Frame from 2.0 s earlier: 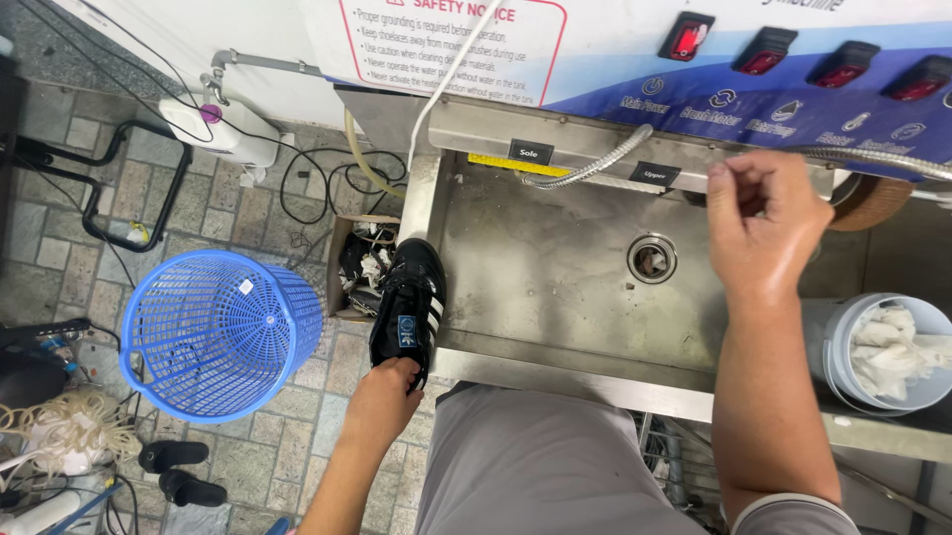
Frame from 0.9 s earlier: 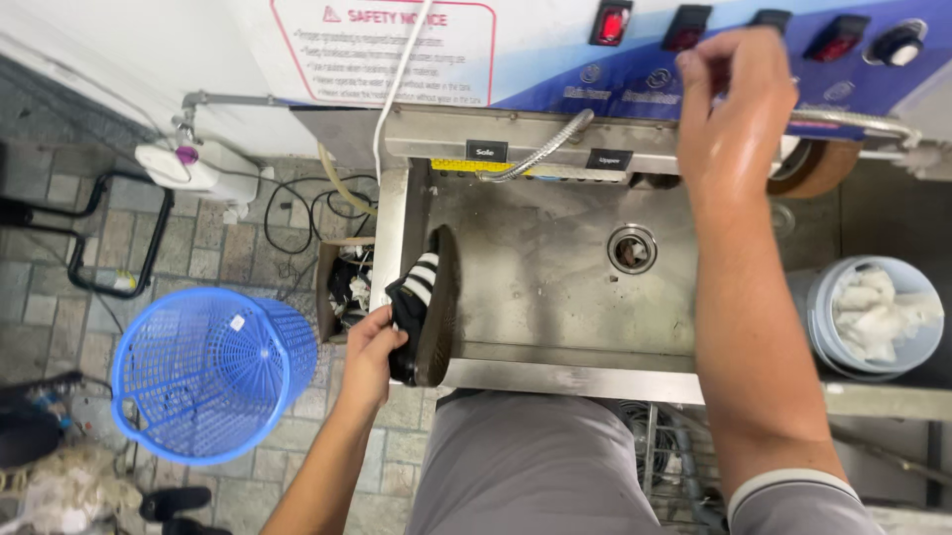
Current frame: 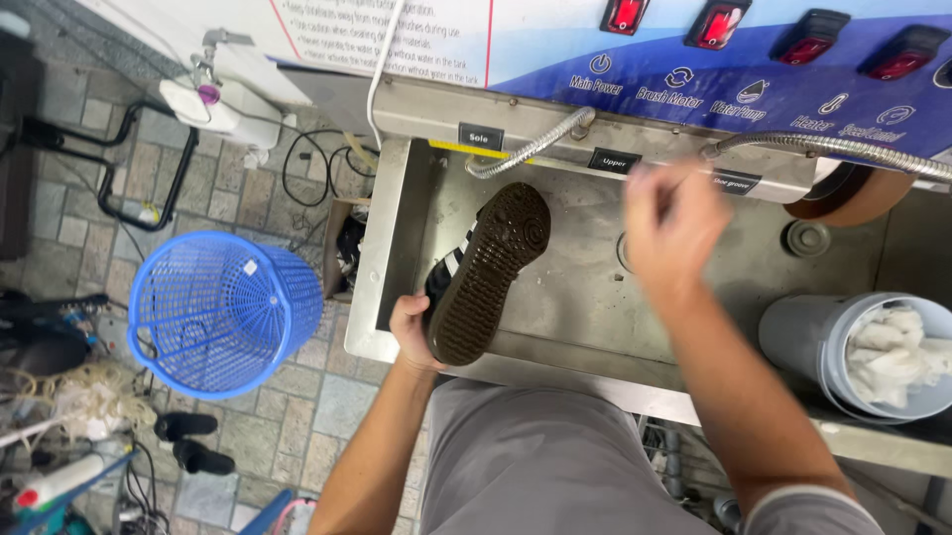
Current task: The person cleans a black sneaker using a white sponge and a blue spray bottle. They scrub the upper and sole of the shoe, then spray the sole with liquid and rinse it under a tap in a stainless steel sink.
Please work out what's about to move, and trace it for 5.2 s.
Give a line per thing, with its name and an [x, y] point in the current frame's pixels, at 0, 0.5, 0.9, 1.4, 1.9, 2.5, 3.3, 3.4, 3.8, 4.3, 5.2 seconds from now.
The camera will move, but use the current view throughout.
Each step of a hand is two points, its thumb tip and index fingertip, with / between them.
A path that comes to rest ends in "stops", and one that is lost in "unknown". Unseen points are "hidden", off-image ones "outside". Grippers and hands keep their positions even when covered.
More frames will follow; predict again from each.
black sneaker with white stripes: [485, 276] [537, 289] [542, 276] [521, 243] [526, 271] [507, 254] [499, 220] [499, 224] [509, 256] [548, 299] [532, 301]
left hand: [422, 295]/[466, 275] [542, 337]/[530, 335] [507, 211]/[544, 214] [480, 165]/[519, 159] [475, 184]/[521, 190] [457, 168]/[491, 171] [452, 140]/[482, 135] [453, 141]/[483, 136] [470, 167]/[497, 166] [497, 255]/[521, 240] [484, 264]/[471, 223]
right hand: [636, 170]/[652, 183] [555, 314]/[546, 293] [537, 326]/[576, 266] [542, 261]/[561, 229] [541, 318]/[563, 266] [524, 290]/[545, 243] [530, 210]/[545, 199] [532, 209]/[546, 197] [556, 265]/[550, 247] [587, 351]/[603, 325] [565, 351]/[600, 317]

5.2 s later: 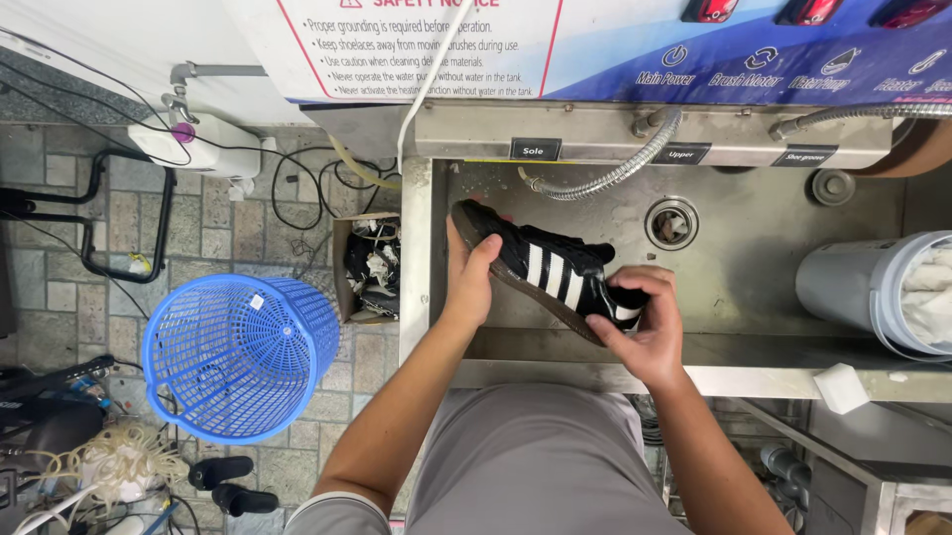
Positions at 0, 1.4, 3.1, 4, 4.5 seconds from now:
black sneaker with white stripes: [547, 272] [428, 277] [410, 297] [407, 301] [381, 318]
white sponge: [840, 388] [840, 388] outside [417, 218] [340, 313]
left hand: [495, 238]/[478, 198] [411, 267]/[417, 254] [381, 290]/[387, 294] [379, 297]/[388, 295] [356, 294]/[367, 304]
right hand: [586, 319]/[621, 281] [720, 299]/[740, 266] outside outside [374, 308]/[370, 284]

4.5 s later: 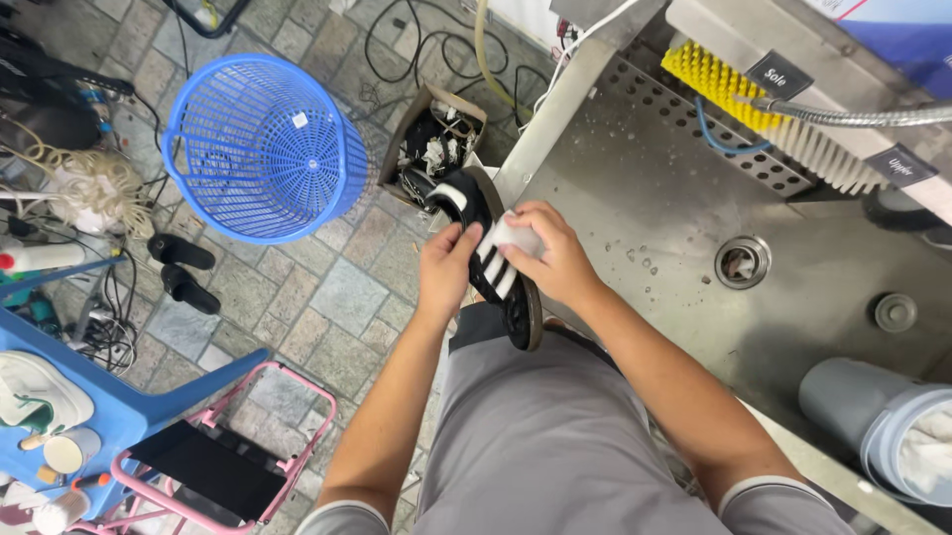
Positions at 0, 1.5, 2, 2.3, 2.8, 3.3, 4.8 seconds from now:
white sponge: [515, 235] [512, 251] [525, 237] [526, 259] [530, 249] [511, 273] [534, 243]
left hand: [477, 228]/[484, 242] [492, 223]/[499, 241] [485, 226]/[492, 244] [496, 236]/[492, 244] [493, 226]/[493, 231] [501, 222]/[495, 234] [503, 215]/[497, 231]
right hand: [506, 246]/[512, 222] [502, 265]/[503, 241] [509, 251]/[511, 228] [518, 267]/[518, 243] [520, 254]/[519, 235] [506, 284]/[508, 257] [524, 250]/[526, 228]

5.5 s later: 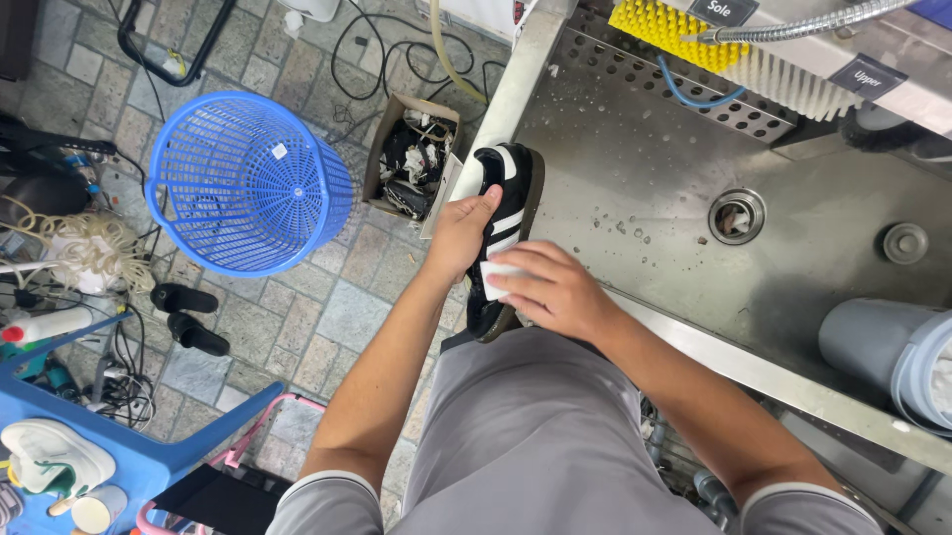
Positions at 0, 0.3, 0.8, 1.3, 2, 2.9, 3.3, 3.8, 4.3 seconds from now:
black sneaker with white stripes: [501, 235] [492, 245] [482, 246] [471, 257] [475, 238] [447, 227] [468, 198] [458, 202] [440, 204]
white sponge: [500, 279] [517, 216] [546, 192] [538, 203] [543, 231] [550, 217] [552, 235] [565, 206] [542, 186]
left hand: [496, 189]/[505, 219] [485, 191]/[503, 213] [501, 209]/[504, 220] [507, 239]/[504, 182] [500, 255]/[530, 209] [547, 264]/[518, 219] [538, 270]/[535, 233] [537, 219]/[517, 229] [533, 230]/[521, 220]
right hand: [508, 288]/[494, 272] [516, 243]/[512, 218] [537, 210]/[544, 185] [532, 226]/[531, 198] [538, 239]/[538, 216] [544, 232]/[544, 202] [541, 248]/[539, 220] [553, 221]/[553, 193] [537, 200]/[537, 179]

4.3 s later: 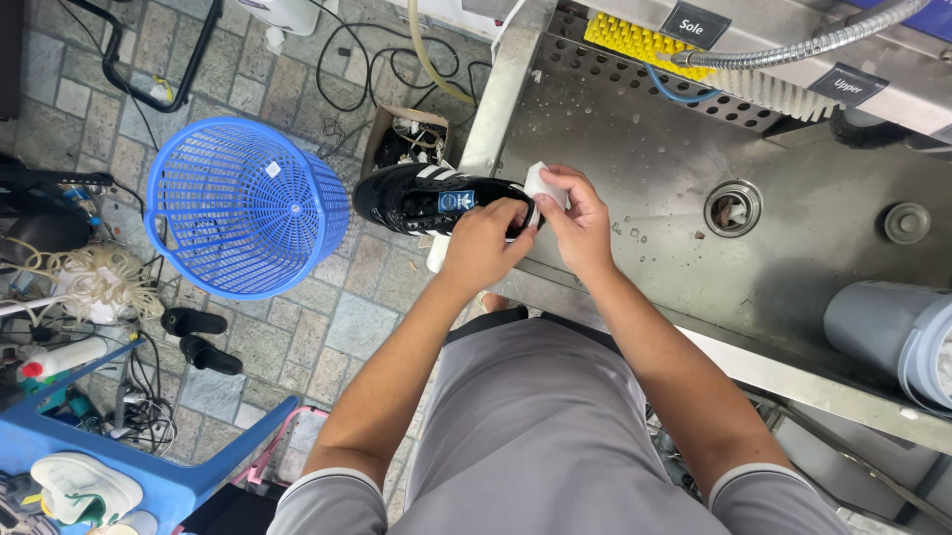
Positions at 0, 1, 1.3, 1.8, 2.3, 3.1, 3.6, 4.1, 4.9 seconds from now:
black sneaker with white stripes: [442, 201] [433, 210] [430, 208] [429, 210] [424, 211] [427, 215] [429, 213] [431, 215] [456, 208]
white sponge: [544, 186] [544, 205] [538, 199] [524, 210] [520, 209] [528, 185] [529, 182] [532, 185] [559, 181]
left hand: [534, 230]/[522, 219] [509, 207]/[511, 219] [515, 219]/[505, 223] [505, 193]/[507, 200] [503, 191]/[507, 199] [510, 188]/[509, 209] [513, 197]/[515, 208] [517, 195]/[519, 209] [541, 252]/[540, 232]
right hand: [539, 200]/[539, 178] [534, 216]/[534, 194] [530, 215]/[530, 193] [521, 229]/[524, 216] [521, 226]/[522, 216] [525, 199]/[526, 186] [527, 197]/[527, 190] [529, 201]/[530, 192] [556, 197]/[563, 183]

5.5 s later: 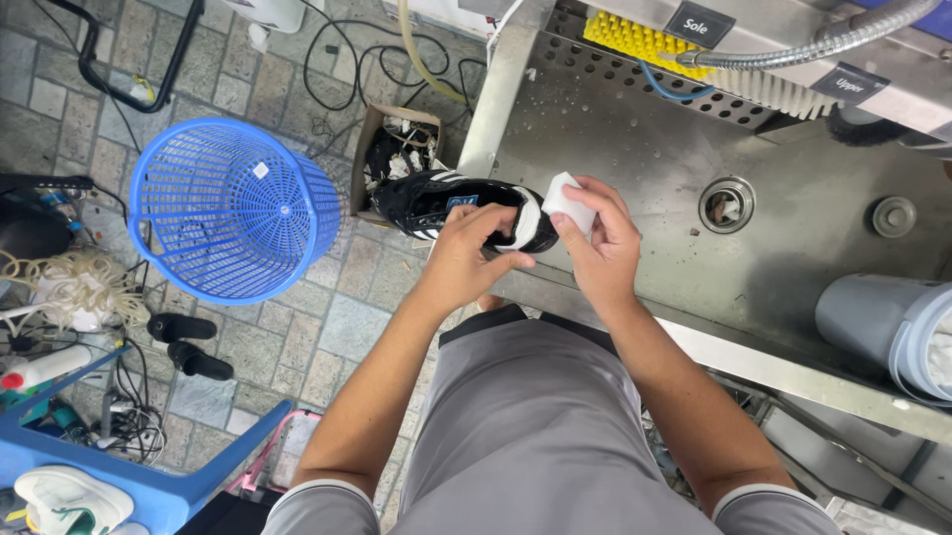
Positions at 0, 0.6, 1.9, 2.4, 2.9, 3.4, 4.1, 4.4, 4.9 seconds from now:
black sneaker with white stripes: [463, 205] [453, 209] [445, 205] [449, 206] [447, 208] [465, 210] [475, 211] [508, 224] [501, 246]
white sponge: [568, 201] [553, 215] [549, 211] [535, 221] [567, 193] [563, 204] [554, 199] [576, 198] [565, 163]
left hand: [533, 266]/[517, 221] [532, 251]/[522, 228] [530, 190]/[533, 188] [528, 180]/[530, 184] [526, 191]/[528, 190] [504, 220]/[507, 205] [524, 252]/[514, 229] [526, 268]/[526, 242] [454, 314]/[469, 303]
right hand: [556, 218]/[564, 192] [543, 228]/[548, 203] [537, 233]/[534, 213] [529, 232]/[530, 216] [551, 205]/[557, 183] [556, 217]/[554, 193] [536, 214]/[536, 188] [572, 202]/[571, 174] [588, 146]/[557, 145]

